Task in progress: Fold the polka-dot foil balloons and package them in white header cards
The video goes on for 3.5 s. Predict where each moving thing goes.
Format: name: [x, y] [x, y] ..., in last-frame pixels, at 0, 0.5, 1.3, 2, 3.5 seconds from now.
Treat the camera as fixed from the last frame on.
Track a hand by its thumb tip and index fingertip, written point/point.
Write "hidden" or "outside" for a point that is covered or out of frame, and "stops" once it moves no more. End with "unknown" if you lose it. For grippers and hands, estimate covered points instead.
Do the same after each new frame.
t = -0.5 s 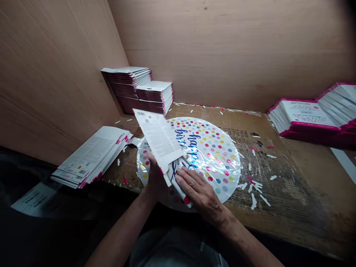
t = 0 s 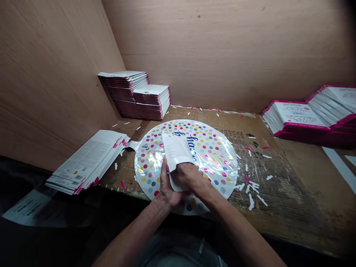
white card sleeve: [177, 156] [186, 164] [206, 187] [208, 191] [211, 190]
left hand: [164, 158]/[192, 160] [169, 166]/[193, 167] [205, 184]/[208, 173] [207, 186]/[210, 176] [209, 186]/[211, 176]

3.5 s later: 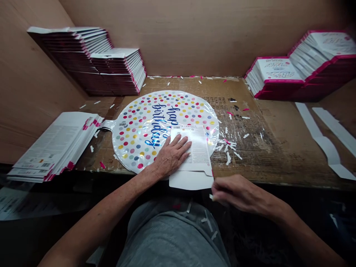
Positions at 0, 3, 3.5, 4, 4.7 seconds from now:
left hand: [189, 153]/[191, 144] [161, 148]/[155, 135] [108, 122]/[113, 122] [112, 124]/[115, 124] [122, 146]/[119, 157]
right hand: [209, 192]/[213, 192] [116, 142]/[119, 139] [122, 122]/[126, 129] [135, 109]/[138, 112] [149, 97]/[154, 104]

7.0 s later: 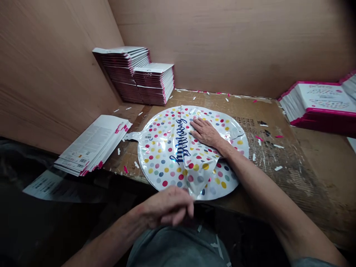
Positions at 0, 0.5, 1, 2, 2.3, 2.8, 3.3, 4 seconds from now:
polka-dot foil birthday balloon: [211, 156] [210, 157] [208, 155] [206, 148] [208, 145] [211, 153] [202, 149] [202, 152]
left hand: [199, 202]/[192, 222] [200, 194]/[185, 215] [192, 192]/[178, 207] [191, 170]/[182, 177] [198, 155]/[193, 164] [212, 136]/[204, 137] [185, 179]/[161, 182] [182, 127]/[191, 134]
right hand: [191, 132]/[190, 123] [192, 132]/[191, 124] [191, 132]/[191, 124] [193, 127]/[193, 120] [207, 116]/[201, 112] [184, 178]/[187, 159] [231, 173]/[239, 162] [216, 137]/[221, 147]

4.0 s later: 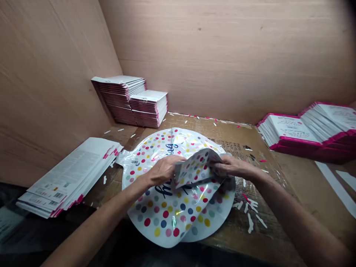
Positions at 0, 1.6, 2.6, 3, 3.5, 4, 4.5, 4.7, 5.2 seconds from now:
polka-dot foil birthday balloon: [197, 182] [187, 172] [222, 144] [184, 179] [179, 172] [174, 168] [175, 177] [179, 173] [172, 168]
left hand: [179, 158]/[186, 161] [181, 156]/[174, 145] [205, 160]/[200, 161] [175, 174]/[174, 172] [162, 183]/[168, 170] [163, 176]/[167, 162] [157, 172]/[173, 167] [158, 175]/[167, 170] [160, 167]/[158, 171]
right hand: [211, 165]/[216, 174] [201, 161]/[191, 150] [227, 170]/[229, 158] [196, 208]/[188, 179] [194, 174]/[196, 180] [184, 167]/[191, 166] [187, 193]/[178, 189] [192, 172]/[189, 177] [183, 154]/[188, 158]

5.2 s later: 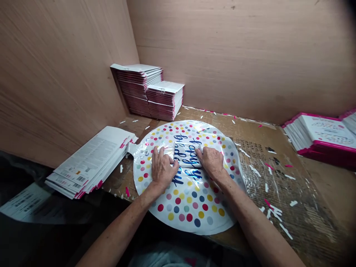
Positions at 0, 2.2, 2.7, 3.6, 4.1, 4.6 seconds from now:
polka-dot foil birthday balloon: [186, 163] [232, 210] [223, 210] [210, 182] [216, 199] [199, 190]
white card sleeve: [91, 158] [192, 174] [192, 168] [199, 145] [194, 156] [209, 167]
left hand: [175, 161]/[172, 165] [180, 170]/[183, 171] [192, 184]/[190, 185] [202, 171]/[187, 155] [179, 163]/[209, 160] [194, 165]/[223, 173]
right hand: [198, 150]/[203, 155] [228, 188]/[231, 194] [217, 191]/[216, 189] [216, 174]/[220, 163] [221, 220]/[215, 206] [205, 204]/[196, 192]

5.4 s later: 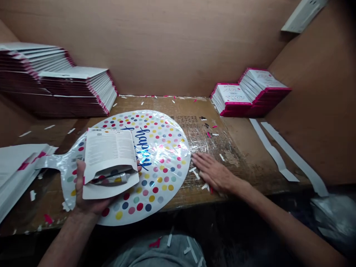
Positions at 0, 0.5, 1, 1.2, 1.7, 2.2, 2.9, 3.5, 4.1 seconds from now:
polka-dot foil birthday balloon: [112, 177] [114, 177] [112, 182] [128, 183] [134, 182] hidden hidden hidden hidden
white card sleeve: [111, 159] [112, 160] [111, 159] [126, 163] [128, 168] [134, 166] [154, 173] [160, 173] [159, 179]
left hand: [82, 160]/[115, 147] [77, 163]/[119, 147] [73, 163]/[124, 150] [92, 161]/[137, 153] [121, 176]/[139, 163] [135, 189]/[137, 186] [158, 175]/[161, 160] [161, 175]/[164, 158] [159, 203]/[158, 197]
right hand: [201, 173]/[191, 159] [203, 122]/[204, 114] [228, 216]/[218, 201] [189, 205]/[179, 200] [141, 179]/[140, 166] [153, 178]/[149, 170] [164, 188]/[161, 187] [159, 185]/[163, 179] [170, 215]/[164, 203]

